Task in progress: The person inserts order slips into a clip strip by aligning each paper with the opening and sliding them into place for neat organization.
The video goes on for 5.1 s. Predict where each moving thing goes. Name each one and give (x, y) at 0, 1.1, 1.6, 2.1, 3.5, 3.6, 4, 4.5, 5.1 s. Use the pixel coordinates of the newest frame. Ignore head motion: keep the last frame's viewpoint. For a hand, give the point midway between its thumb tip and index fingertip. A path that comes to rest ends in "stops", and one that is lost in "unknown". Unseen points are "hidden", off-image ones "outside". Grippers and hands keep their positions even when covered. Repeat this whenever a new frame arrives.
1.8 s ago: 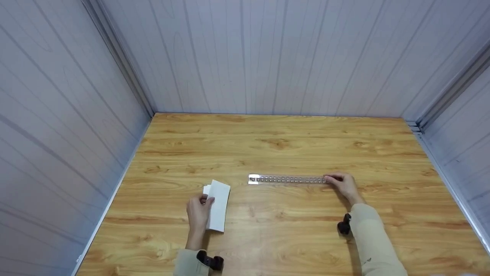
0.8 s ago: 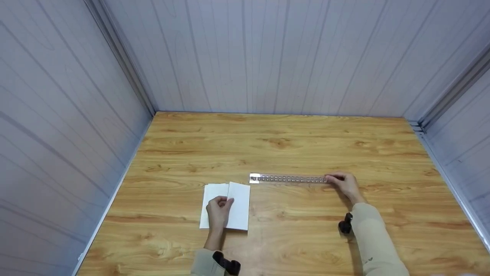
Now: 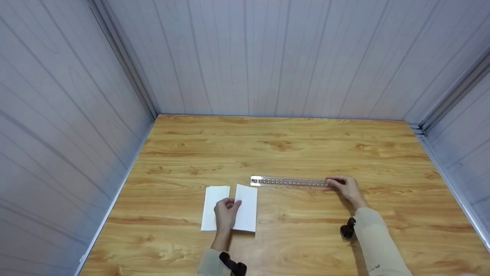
white paper order slip: (245, 208) (251, 205) (252, 203) (254, 200) (258, 194) stops
left hand: (236, 199) (242, 197) (243, 197) (245, 195) (248, 189) stops

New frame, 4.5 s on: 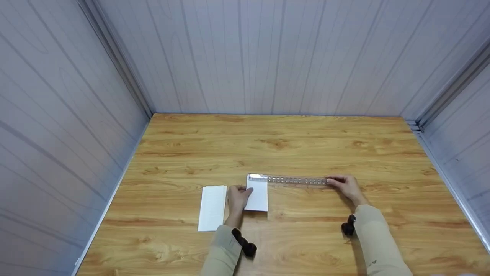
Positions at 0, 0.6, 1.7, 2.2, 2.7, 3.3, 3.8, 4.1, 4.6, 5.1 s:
white paper order slip: (257, 193) (258, 193) (260, 194) (261, 194) (262, 194) (264, 194) (266, 194) (267, 194) stops
left hand: (247, 188) (249, 187) (251, 188) (252, 187) (253, 187) (255, 187) (257, 187) (258, 188) stops

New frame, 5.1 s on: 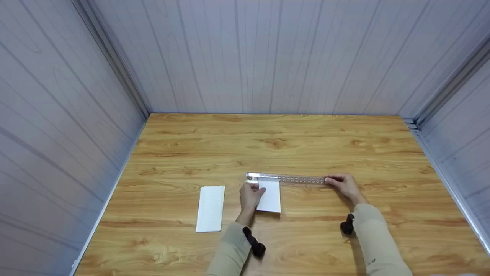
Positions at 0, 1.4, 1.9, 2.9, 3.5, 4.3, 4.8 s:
white paper order slip: (269, 194) (272, 194) (274, 194) (278, 194) (278, 195) (281, 195) (283, 195)
left hand: (260, 188) (263, 188) (264, 188) (268, 189) (269, 188) (271, 188) (273, 189)

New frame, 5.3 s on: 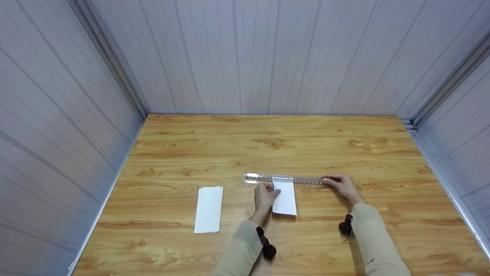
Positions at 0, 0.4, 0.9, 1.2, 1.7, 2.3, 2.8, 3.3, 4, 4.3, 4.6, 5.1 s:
white paper order slip: (284, 195) (286, 196) (287, 196) (290, 196) (293, 196) (295, 196) (298, 196) (301, 196) (303, 197) (305, 197) stops
left hand: (275, 189) (276, 189) (278, 190) (281, 189) (283, 190) (286, 190) (288, 191) (291, 191) (294, 191) (294, 191) stops

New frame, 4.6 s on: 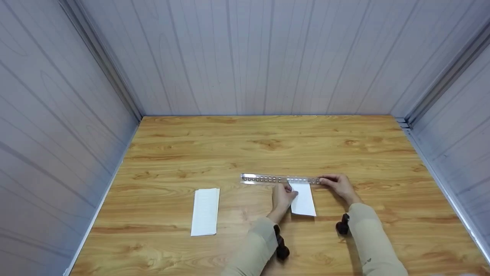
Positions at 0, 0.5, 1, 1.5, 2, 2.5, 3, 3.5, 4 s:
white paper order slip: (302, 197) (305, 197) (306, 197) (308, 197) (310, 197) (312, 197) (315, 197) (318, 197) (319, 197)
left hand: (292, 191) (295, 192) (296, 191) (297, 191) (300, 192) (303, 192) (305, 191) (308, 192) (309, 192)

